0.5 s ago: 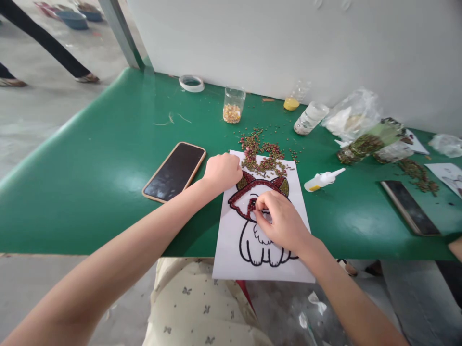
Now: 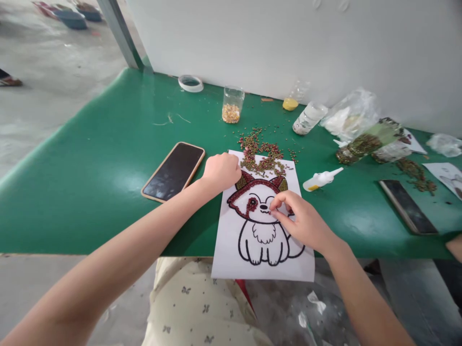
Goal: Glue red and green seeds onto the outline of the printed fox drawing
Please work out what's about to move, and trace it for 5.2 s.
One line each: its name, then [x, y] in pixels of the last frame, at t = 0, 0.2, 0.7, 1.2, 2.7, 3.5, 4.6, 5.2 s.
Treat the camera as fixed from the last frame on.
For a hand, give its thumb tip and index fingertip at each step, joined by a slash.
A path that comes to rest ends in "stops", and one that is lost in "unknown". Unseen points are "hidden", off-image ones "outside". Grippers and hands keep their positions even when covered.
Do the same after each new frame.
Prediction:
left hand: [234, 166]/[232, 170] [234, 165]/[232, 170] [233, 165]/[233, 170] [234, 165]/[233, 170] [234, 166]/[233, 170] [234, 165]/[232, 171] [270, 171]/[270, 155] [259, 166]/[262, 172]
right hand: [276, 211]/[275, 210] [272, 212]/[272, 210] [264, 210]/[268, 209] [256, 211]/[262, 214] [259, 208]/[261, 207] [259, 157]/[263, 153] [271, 160]/[259, 146] [262, 166]/[257, 156]

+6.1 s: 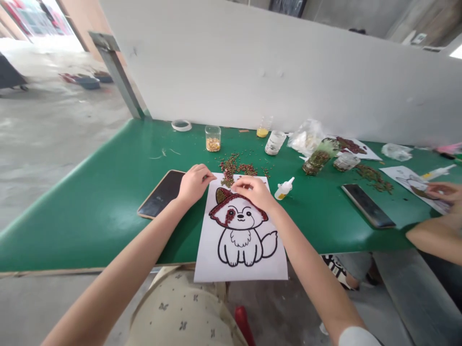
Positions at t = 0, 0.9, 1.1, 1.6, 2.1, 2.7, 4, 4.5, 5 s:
smartphone in peach case: [163, 194] [163, 194] [163, 194] [168, 189] [169, 190] [181, 196] [242, 216] [240, 215] [210, 191]
left hand: [215, 176]/[212, 181] [214, 174]/[212, 176] [214, 174]/[207, 180] [185, 186]/[166, 166] [186, 191]/[163, 166] [172, 184]/[162, 164] [225, 208]/[216, 203] [225, 207]/[216, 203] [196, 183]/[180, 174]
right hand: [233, 189]/[233, 191] [233, 220]/[232, 225] [237, 210]/[237, 214] [249, 182]/[249, 185] [245, 187]/[245, 190] [245, 187]/[245, 190] [252, 181]/[247, 184] [250, 184]/[249, 187] [246, 183]/[252, 187]

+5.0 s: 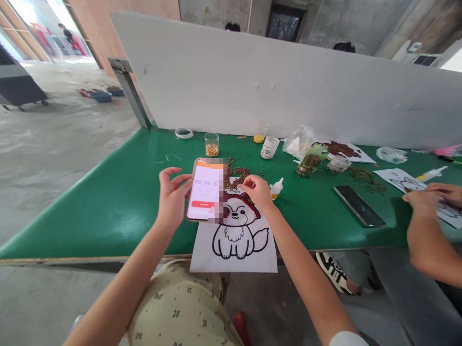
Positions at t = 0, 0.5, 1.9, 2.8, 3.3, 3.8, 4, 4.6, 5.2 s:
smartphone in peach case: [206, 189] hidden [177, 186] stops
right hand: [240, 184]/[246, 188] [238, 184]/[243, 187] [243, 182]/[238, 184] [234, 173]/[228, 173] [236, 172]/[231, 174] [237, 174]/[233, 175] [237, 173]/[233, 175] [232, 188]/[229, 190] [240, 214]/[238, 215]

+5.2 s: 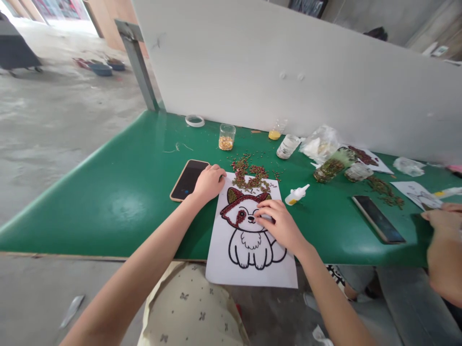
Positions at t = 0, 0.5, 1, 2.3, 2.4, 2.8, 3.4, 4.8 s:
white glue bottle with yellow label: [296, 195] [296, 195] [296, 195] [296, 195] [296, 195] [296, 195] [284, 194] [256, 202]
left hand: [222, 177]/[226, 179] [222, 177]/[226, 179] [222, 178]/[226, 179] [220, 179]/[226, 178] [220, 180]/[226, 178] [220, 179]/[226, 179] [220, 177]/[228, 170] [265, 213]/[259, 203]
right hand: [258, 219]/[255, 219] [253, 220]/[252, 224] [250, 220]/[247, 226] [247, 220]/[246, 225] [253, 215]/[251, 219] [309, 202]/[322, 183] [277, 193]/[285, 183] [249, 221]/[245, 192]

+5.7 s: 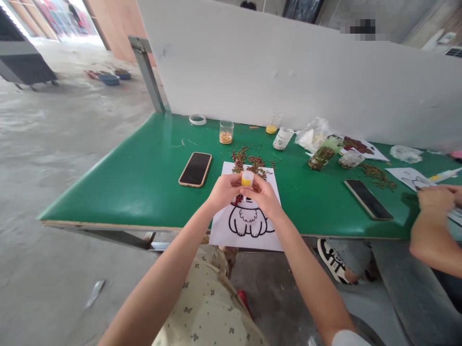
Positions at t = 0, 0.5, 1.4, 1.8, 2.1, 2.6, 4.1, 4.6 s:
left hand: [251, 190]/[254, 183] [251, 189]/[253, 184] [247, 188]/[252, 186] [246, 189]/[252, 188] [247, 189]/[252, 188] [246, 187]/[252, 185] [249, 183]/[254, 179] [247, 181]/[253, 176]
right hand: [240, 190]/[239, 175] [241, 189]/[240, 178] [241, 188]/[240, 180] [241, 188]/[241, 181] [241, 188]/[241, 180] [241, 186]/[240, 178] [243, 183]/[243, 170] [242, 180]/[241, 167]

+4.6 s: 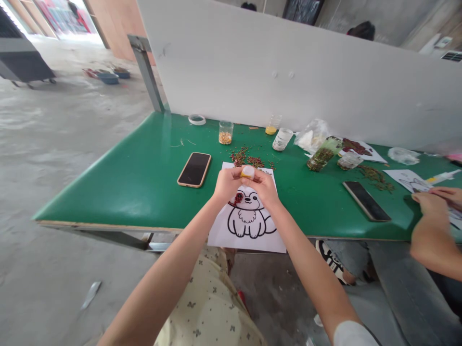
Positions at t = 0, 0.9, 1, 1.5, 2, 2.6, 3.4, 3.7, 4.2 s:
white glue bottle with yellow label: [247, 174] [239, 172] [238, 173] [243, 173] [251, 181] [286, 153] stops
left hand: [247, 181]/[252, 176] [237, 178]/[243, 172] [236, 178]/[241, 174] [248, 178]/[244, 178] [244, 181]/[260, 177] [217, 153]/[215, 142] [228, 155]/[223, 146] stops
right hand: [241, 180]/[241, 168] [234, 178]/[232, 166] [234, 178]/[230, 168] [260, 175]/[252, 199] [260, 175]/[247, 179] [282, 157]/[286, 156] [276, 158]/[275, 161] [273, 162]/[272, 165] [274, 165]/[274, 167]

